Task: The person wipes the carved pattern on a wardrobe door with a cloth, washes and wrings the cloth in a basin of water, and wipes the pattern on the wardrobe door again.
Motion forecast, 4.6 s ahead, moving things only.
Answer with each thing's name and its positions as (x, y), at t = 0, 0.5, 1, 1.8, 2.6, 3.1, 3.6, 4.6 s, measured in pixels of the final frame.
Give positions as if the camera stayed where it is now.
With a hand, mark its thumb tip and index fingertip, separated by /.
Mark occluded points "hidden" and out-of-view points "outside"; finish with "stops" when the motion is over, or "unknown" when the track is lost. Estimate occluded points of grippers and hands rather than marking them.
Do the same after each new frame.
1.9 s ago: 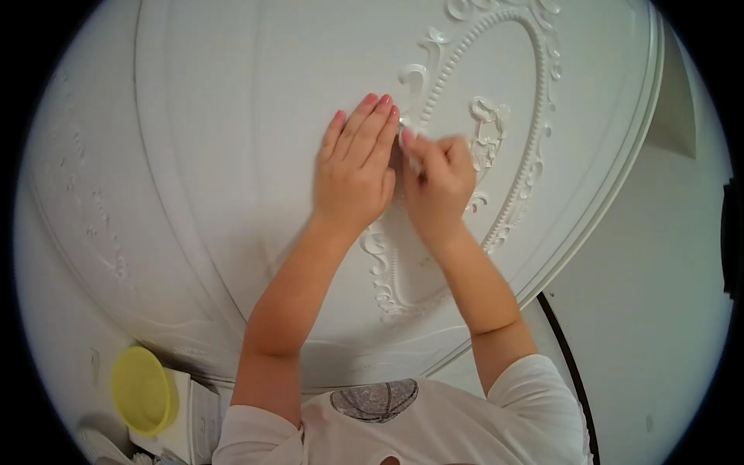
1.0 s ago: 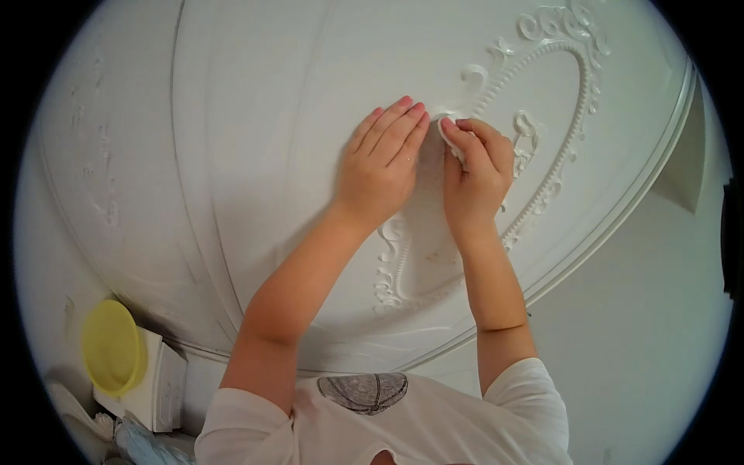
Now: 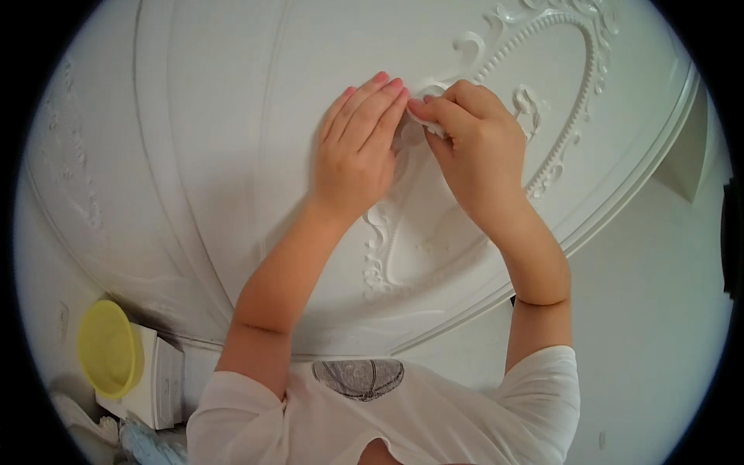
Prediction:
white cloth: (429, 124) (428, 122) (428, 119) (420, 135) (419, 184) (395, 239) (383, 267) (388, 267)
left hand: (382, 129)/(404, 95) (385, 123)/(406, 93) (380, 129)/(405, 92) (376, 135)/(406, 93) (382, 167)/(405, 135) (382, 234)/(383, 216) (380, 252)/(373, 227) (379, 273)/(378, 246)
right hand: (436, 125)/(425, 111) (425, 124)/(421, 106) (424, 115)/(425, 96) (420, 131)/(420, 118) (426, 183)/(426, 174) (423, 237)/(415, 232) (391, 262)/(393, 245) (409, 243)/(409, 238)

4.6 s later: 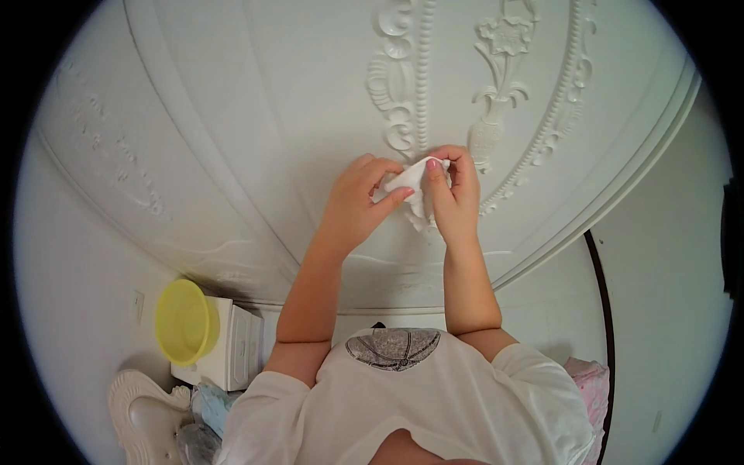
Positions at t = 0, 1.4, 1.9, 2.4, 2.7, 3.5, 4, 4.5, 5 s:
white cloth: (414, 189) (394, 45) outside outside outside (391, 27) (394, 38) (388, 35) (389, 49)
left hand: (405, 196)/(400, 168) (339, 41)/(350, 12) (373, 32)/outside (384, 31)/outside (393, 25)/outside (363, 56)/(372, 17) (388, 78)/(394, 50) (395, 78)/(396, 55) (395, 87)/(398, 69)
right hand: (433, 161)/(434, 157) (467, 36)/(475, 25) (425, 18)/outside (419, 24)/outside (412, 22)/outside (412, 55)/(409, 28) (417, 61)/(411, 36) (400, 58)/(396, 37) (402, 76)/(397, 54)

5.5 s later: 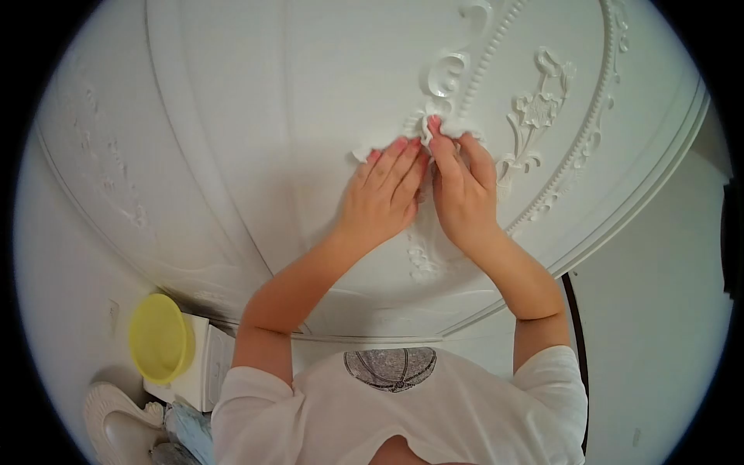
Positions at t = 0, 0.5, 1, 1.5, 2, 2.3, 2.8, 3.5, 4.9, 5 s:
white cloth: (424, 137) (438, 127) (447, 105) (425, 151) (428, 163) (436, 133) (415, 162) (409, 170) (385, 178) (385, 182)
left hand: (410, 180)/(418, 154) (408, 167)/(427, 122) (424, 148)/(434, 101) (402, 182)/(410, 147) (413, 197)/(418, 163) (423, 166)/(425, 135) (404, 191)/(409, 164) (402, 213)/(406, 180) (399, 212)/(392, 184) (396, 216)/(389, 188)
right hand: (435, 168)/(436, 142) (459, 146)/(453, 124) (471, 124)/(467, 95) (442, 173)/(440, 152) (439, 188)/(437, 165) (439, 165)/(441, 135) (422, 191)/(424, 164) (410, 207)/(415, 177) (403, 210)/(395, 187) (404, 212)/(396, 189)

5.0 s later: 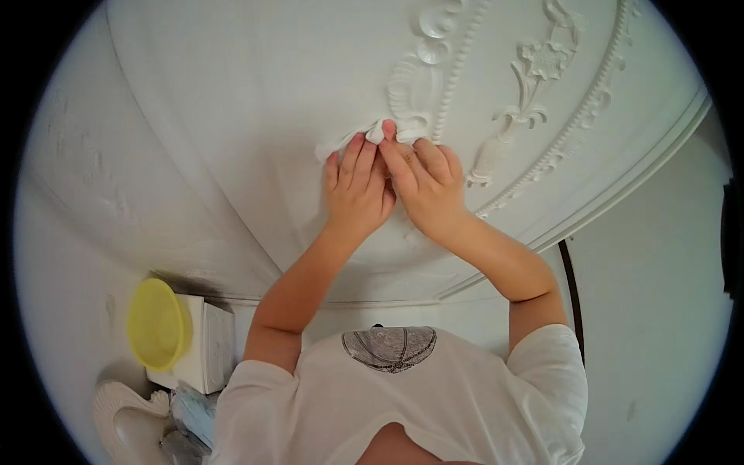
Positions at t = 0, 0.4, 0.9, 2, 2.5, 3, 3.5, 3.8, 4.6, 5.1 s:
white cloth: (374, 137) (406, 134) (401, 135) (415, 107) (409, 146) (410, 155) (422, 138) (424, 133) (415, 163) (409, 157)
left hand: (388, 174)/(379, 144) (404, 178)/(405, 142) (405, 170)/(399, 137) (411, 157)/(406, 114) (404, 186)/(403, 153) (407, 193)/(407, 161) (408, 178)/(417, 148) (412, 171)/(419, 141) (407, 200)/(410, 170) (409, 199)/(412, 167)
right hand: (396, 169)/(387, 143) (431, 163)/(421, 140) (416, 163)/(409, 138) (418, 146)/(418, 107) (409, 180)/(414, 150) (409, 189)/(413, 159) (410, 177)/(427, 141) (414, 173)/(432, 139) (405, 197)/(414, 168) (407, 192)/(417, 160)

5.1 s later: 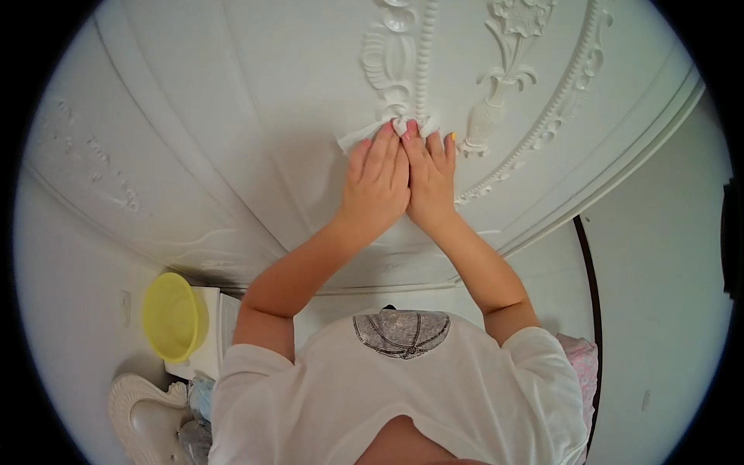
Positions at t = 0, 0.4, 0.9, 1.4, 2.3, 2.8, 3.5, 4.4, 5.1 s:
white cloth: (398, 129) (406, 135) (416, 94) (418, 154) (455, 181) (474, 165) (466, 174) (462, 256) (469, 254)
left hand: (401, 171)/(401, 138) (408, 186)/(412, 149) (411, 150)/(418, 107) (412, 191)/(415, 157) (454, 217)/(455, 186) (468, 198)/(471, 171) (462, 209)/(467, 181) (463, 235)/(462, 232) (454, 242)/(450, 232)
right hand: (400, 165)/(405, 130) (404, 169)/(411, 136) (412, 136)/(424, 97) (413, 175)/(421, 152) (453, 207)/(461, 184) (480, 185)/(490, 161) (469, 196)/(474, 175) (480, 248)/(483, 222) (488, 247)/(477, 243)

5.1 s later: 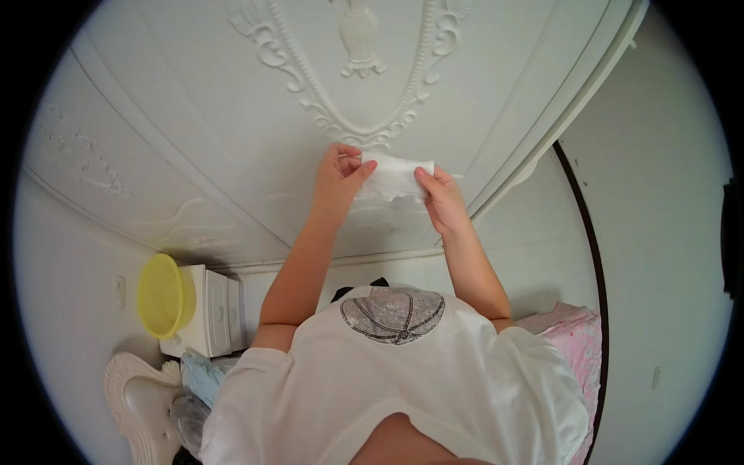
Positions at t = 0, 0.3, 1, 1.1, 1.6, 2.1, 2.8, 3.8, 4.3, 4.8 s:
white cloth: (395, 177) (402, 175) (384, 185) (382, 181) (338, 175) (299, 146) (270, 124) (270, 71) (257, 82) (280, 90)
left hand: (371, 163)/(368, 154) (373, 172)/(366, 159) (349, 159)/(346, 155) (348, 158)/(343, 153) (300, 158)/(297, 156) (263, 129)/(260, 128) (243, 124)/(241, 119) (274, 112)/(269, 81) (251, 113)/(250, 87) (272, 111)/(271, 82)
right hand: (418, 168)/(408, 167) (422, 170)/(420, 165) (417, 165)/(406, 169) (418, 160)/(408, 163) (374, 150)/(367, 154) (338, 127)/(335, 127) (299, 103)/(305, 94) (269, 68)/(272, 71) (259, 64)/(262, 69) (287, 74)/(292, 76)

